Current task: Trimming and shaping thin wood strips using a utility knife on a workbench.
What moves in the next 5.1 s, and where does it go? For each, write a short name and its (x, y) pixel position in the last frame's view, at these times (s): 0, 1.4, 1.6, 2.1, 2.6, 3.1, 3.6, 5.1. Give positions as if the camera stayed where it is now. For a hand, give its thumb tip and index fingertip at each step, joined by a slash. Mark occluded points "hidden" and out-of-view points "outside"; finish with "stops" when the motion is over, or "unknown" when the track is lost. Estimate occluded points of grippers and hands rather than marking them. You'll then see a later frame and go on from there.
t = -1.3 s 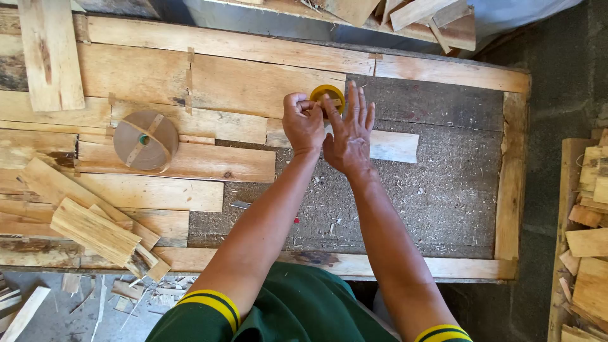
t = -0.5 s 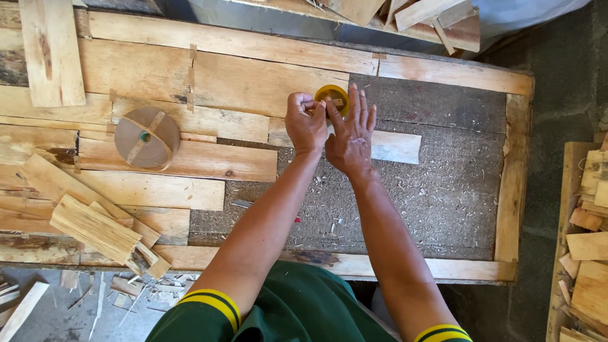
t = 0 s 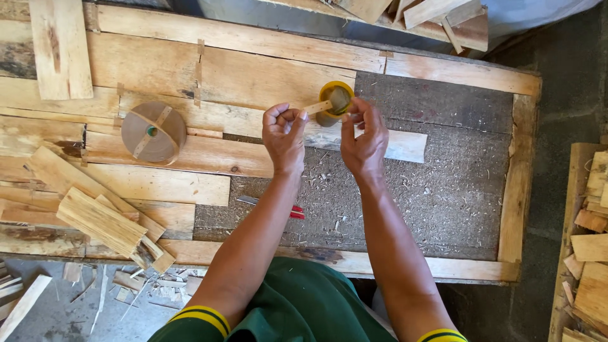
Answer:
short strip of brown paper tape: (316, 107) (260, 119) (260, 116) (260, 114) (261, 114) (262, 114) (262, 113) (261, 107)
left hand: (305, 113)/(289, 105) (255, 150)/(258, 133) (256, 147)/(260, 131) (261, 146)/(267, 124) stops
right hand: (346, 117)/(353, 100) (268, 103)/(261, 93) (272, 104)/(261, 91) (270, 104)/(262, 92) (272, 105)/(265, 92) (273, 104)/(265, 91) (270, 103)/(265, 91) (269, 99)/(274, 86)

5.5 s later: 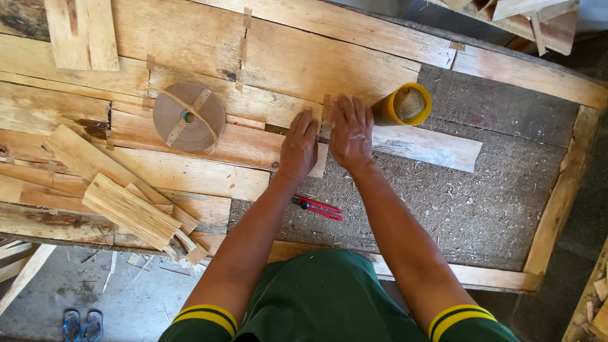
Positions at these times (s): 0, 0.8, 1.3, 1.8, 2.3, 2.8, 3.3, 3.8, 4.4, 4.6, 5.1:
left hand: (312, 137)/(314, 120) (312, 138)/(315, 118) (314, 137)/(315, 117) (309, 136)/(317, 117) (311, 137)/(318, 115) (306, 137)/(323, 111) (304, 136)/(319, 111) (303, 135)/(318, 111) (302, 125)/(325, 105) (306, 124)/(325, 103) (331, 108)/(319, 93)
right hand: (337, 128)/(338, 98) (323, 140)/(330, 110) (319, 139)/(330, 110) (328, 144)/(336, 112) (325, 146)/(326, 116) stops

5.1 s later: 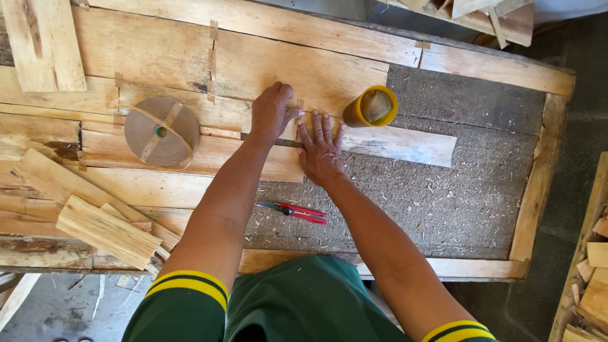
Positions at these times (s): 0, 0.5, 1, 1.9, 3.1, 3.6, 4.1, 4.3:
short wide yellowish wood slat: (108, 232) (108, 232) (108, 232) (108, 232) (127, 224) (76, 209) (105, 178) (116, 182)
left hand: (303, 112)/(289, 97) (305, 109)/(285, 87) (302, 105)/(286, 89) (267, 178)/(261, 160) (175, 237)/(107, 259) (117, 239)/(88, 246) (138, 208)/(96, 221) (107, 225)/(93, 227)
right hand: (299, 149)/(300, 121) (299, 148)/(301, 121) (300, 149)/(301, 121) (297, 152)/(307, 121) (313, 230)/(313, 216) stops

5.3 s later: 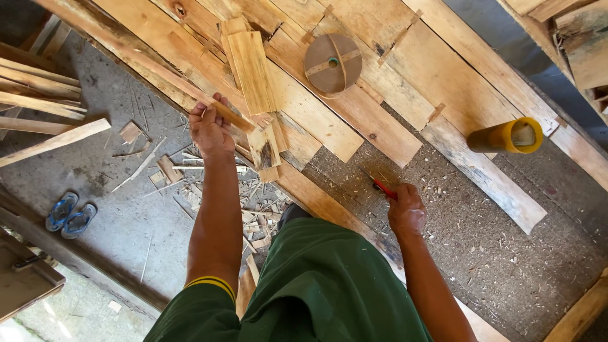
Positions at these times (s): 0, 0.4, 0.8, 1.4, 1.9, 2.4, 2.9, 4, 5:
red utility knife: (382, 187) (390, 184) (417, 215) (503, 272) (510, 281) (523, 284) (512, 251) (504, 192) (513, 200)
long narrow wood strip: (143, 61) (228, 68) (361, 113) (565, 244) (584, 275) (575, 270) stops
left hand: (209, 105)/(203, 101) (277, 112)/(268, 107) (364, 165)/(360, 159) (464, 256)/(467, 253) (460, 251)/(461, 247) (478, 199)/(499, 176) (477, 196)/(492, 174) (477, 185)/(490, 182) (478, 183)/(489, 181)
right hand: (388, 196)/(393, 194) (396, 196)/(397, 189) (405, 209)/(405, 211) (489, 255)/(494, 249) (502, 263)/(504, 263) (508, 267)/(511, 268) (501, 243)/(504, 244) (494, 216)/(514, 188) (512, 211)/(518, 196)

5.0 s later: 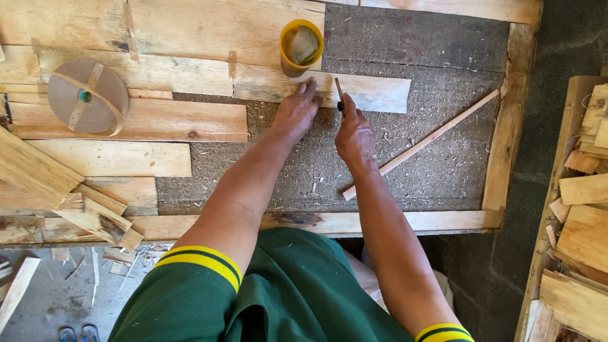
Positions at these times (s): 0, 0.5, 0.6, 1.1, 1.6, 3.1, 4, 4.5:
red utility knife: (341, 105) (338, 105) (339, 104) (334, 96) (332, 94) (336, 92) (333, 91) (339, 118)
right hand: (347, 116)/(347, 95) (343, 116)/(345, 94) (344, 117)/(345, 94) (342, 112)/(339, 84) (341, 111)/(333, 84) (347, 109)/(340, 82) (341, 104)/(332, 86) (347, 126)/(339, 110)

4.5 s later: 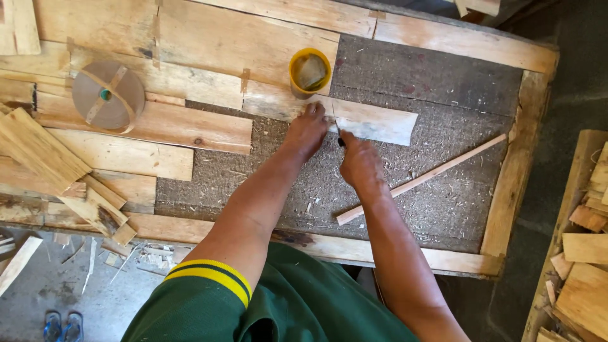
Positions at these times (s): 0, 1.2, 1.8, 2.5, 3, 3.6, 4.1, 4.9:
red utility knife: (342, 141) (336, 115) (336, 112) (353, 147) (376, 90) (393, 106) (403, 116) (400, 188)
left hand: (320, 125)/(328, 118) (317, 124)/(319, 117) (322, 121)/(319, 117) (324, 121)/(320, 119) (323, 118)/(321, 115) (326, 113)/(319, 98) (313, 121)/(322, 110) (322, 147)/(317, 115)
right hand: (349, 150)/(343, 133) (342, 131)/(340, 107) (344, 126)/(337, 108) (356, 156)/(357, 147) (373, 107)/(377, 94) (386, 119)/(398, 99) (395, 123)/(405, 106) (392, 193)/(399, 183)

